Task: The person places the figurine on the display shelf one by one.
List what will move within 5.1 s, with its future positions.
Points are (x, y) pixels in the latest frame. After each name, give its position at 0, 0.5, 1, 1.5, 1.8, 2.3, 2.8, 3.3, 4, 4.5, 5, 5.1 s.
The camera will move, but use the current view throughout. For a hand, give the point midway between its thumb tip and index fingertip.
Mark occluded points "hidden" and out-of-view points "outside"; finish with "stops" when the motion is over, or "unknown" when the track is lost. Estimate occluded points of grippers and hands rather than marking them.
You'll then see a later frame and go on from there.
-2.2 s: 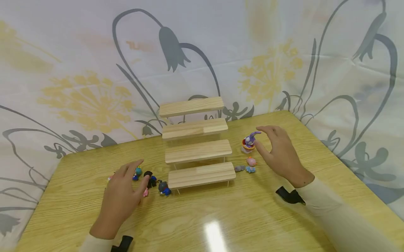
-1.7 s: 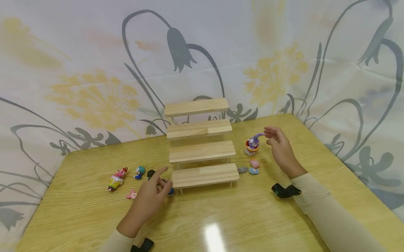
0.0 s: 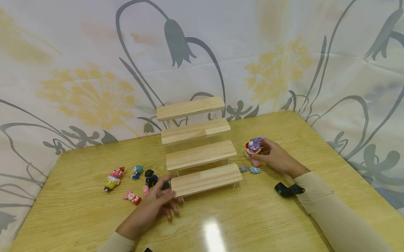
purple rabbit figurine: (253, 147) (254, 146) (256, 141) (254, 139) (251, 140) (244, 139) (224, 128) (199, 119) (181, 121) (177, 123) stops
right hand: (252, 148) (253, 147) (254, 143) (252, 141) (249, 143) (244, 141) (224, 131) (200, 122) (182, 124) (178, 125) stops

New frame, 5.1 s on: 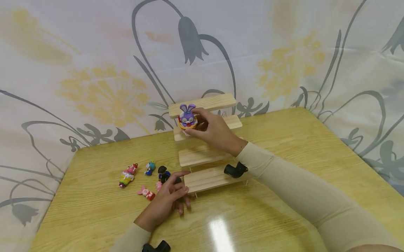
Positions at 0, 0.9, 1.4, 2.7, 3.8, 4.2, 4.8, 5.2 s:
small gray figurine: (256, 166) (256, 166) (256, 166) (256, 166) (255, 166) (255, 167) (254, 162) (258, 152)
right hand: (189, 122) (217, 127) (248, 136) (254, 166) (255, 168) (254, 169) (253, 165) (255, 154)

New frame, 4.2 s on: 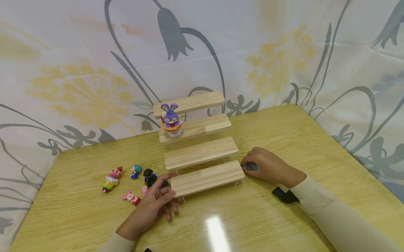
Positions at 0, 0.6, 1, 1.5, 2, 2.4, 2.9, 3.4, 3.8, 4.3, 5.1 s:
small gray figurine: (244, 167) (243, 163) (246, 153) (248, 142) (226, 132) (205, 122) (194, 121) (191, 124) stops
right hand: (244, 169) (243, 165) (245, 154) (248, 143) (226, 132) (204, 121) (194, 121) (191, 123) (191, 124) (191, 124) (204, 128)

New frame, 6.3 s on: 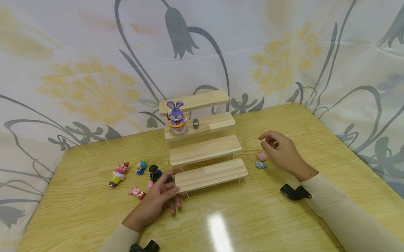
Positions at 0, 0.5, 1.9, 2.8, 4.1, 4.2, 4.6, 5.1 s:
round pink figurine: (261, 157) (261, 157) (259, 158) (259, 153) (255, 136) (253, 135) (246, 127) (229, 118)
right hand: (260, 140) (261, 148) (257, 157) (257, 153) (254, 137) (252, 135) (245, 127) (228, 118)

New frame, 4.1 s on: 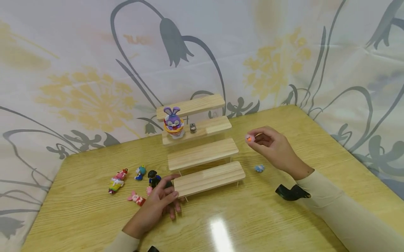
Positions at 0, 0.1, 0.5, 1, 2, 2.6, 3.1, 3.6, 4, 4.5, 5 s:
round pink figurine: (251, 139) (249, 137) (241, 130) (225, 121) (207, 121) stops
right hand: (250, 139) (248, 137) (241, 130) (224, 122) (205, 122) (205, 124) (204, 124) (214, 122) (231, 131) (246, 145) (257, 160)

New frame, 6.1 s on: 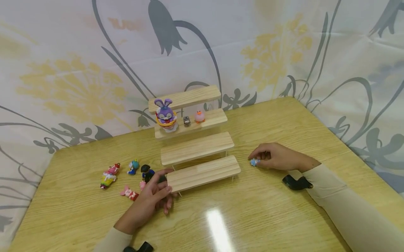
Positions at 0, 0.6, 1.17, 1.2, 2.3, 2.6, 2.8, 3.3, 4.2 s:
small light blue figurine: (254, 162) (254, 160) (250, 152) (249, 152) (230, 127) (221, 119) (217, 116) (213, 113) (211, 113)
right hand: (253, 162) (253, 162) (249, 154) (249, 154) (231, 128) (222, 119) (219, 117) (215, 114) (213, 114)

